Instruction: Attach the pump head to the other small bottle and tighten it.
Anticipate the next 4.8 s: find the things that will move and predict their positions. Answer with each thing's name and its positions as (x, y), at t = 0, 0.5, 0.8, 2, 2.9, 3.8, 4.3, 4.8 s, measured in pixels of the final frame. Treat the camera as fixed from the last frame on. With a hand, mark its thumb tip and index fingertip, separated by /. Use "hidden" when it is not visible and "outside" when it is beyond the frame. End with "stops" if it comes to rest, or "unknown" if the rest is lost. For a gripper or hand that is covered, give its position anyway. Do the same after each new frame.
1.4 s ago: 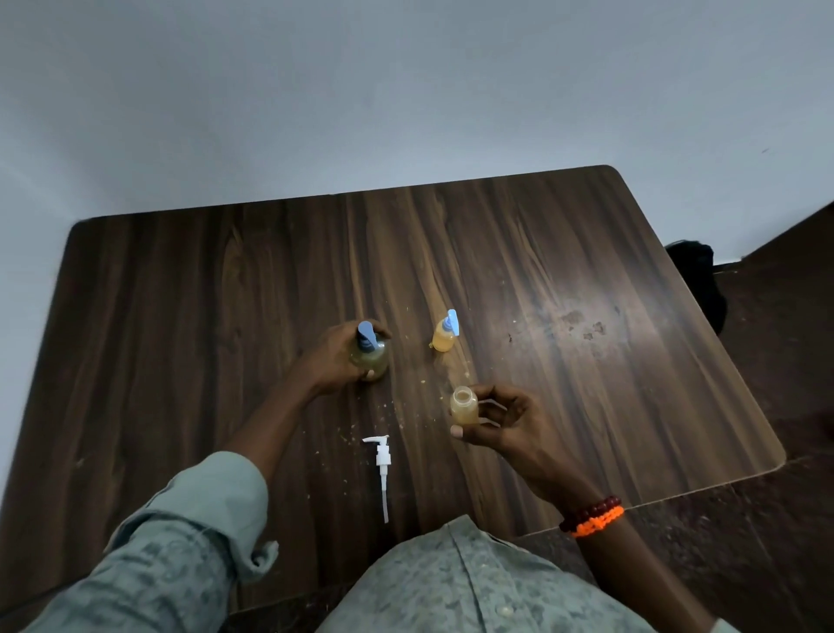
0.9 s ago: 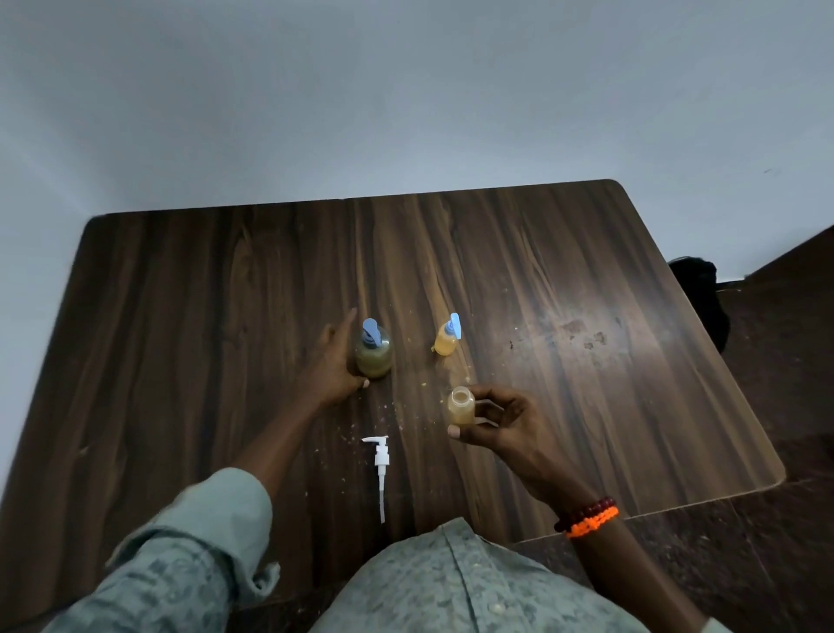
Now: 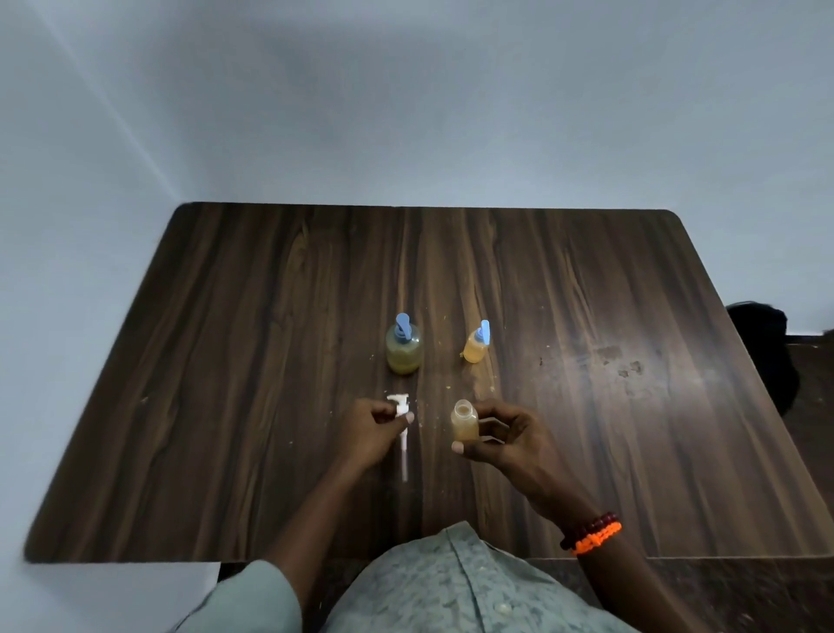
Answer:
small clear bottle of yellow liquid: (465, 422) (461, 421) (462, 425) (451, 432) (444, 432) (445, 436) (446, 438) (455, 439)
white pump head with tube: (401, 409) (431, 352) (433, 351) (453, 402) (438, 410) (444, 409) (445, 406) (459, 411)
left hand: (411, 417)/(409, 426) (439, 372)/(432, 351) (441, 371)/(435, 348) (458, 416)/(458, 386) (449, 421)/(434, 365) (454, 428)/(456, 399) (453, 422)/(446, 399) (467, 424)/(459, 399)
right hand: (458, 449)/(459, 417) (455, 448)/(455, 417) (454, 450)/(456, 420) (442, 447)/(439, 416) (431, 452)/(432, 422) (437, 453)/(432, 423) (437, 453)/(436, 426) (444, 452)/(445, 426)

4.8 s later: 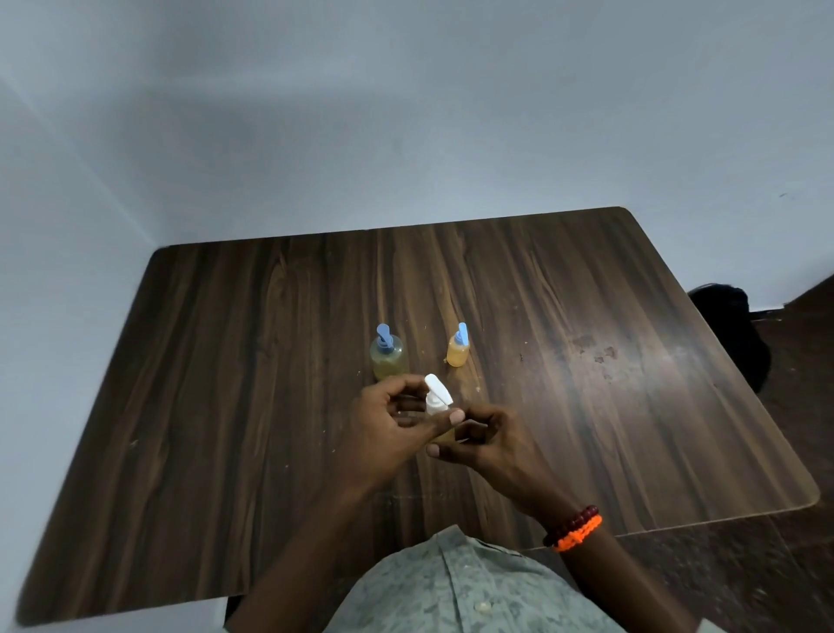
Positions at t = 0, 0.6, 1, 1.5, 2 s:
small clear bottle of yellow liquid: (443, 432) (472, 440) (519, 401) (518, 347) (518, 345)
white pump head with tube: (438, 395) (471, 405) (517, 386) (517, 336) (518, 334)
left hand: (451, 413)/(441, 392) (480, 422)/(480, 407) (525, 386)/(526, 374) (519, 334)/(515, 325) (521, 336)/(513, 323)
right hand: (433, 446)/(432, 421) (461, 453)/(457, 431) (507, 406)/(505, 397) (519, 351)/(513, 346) (524, 347)/(510, 336)

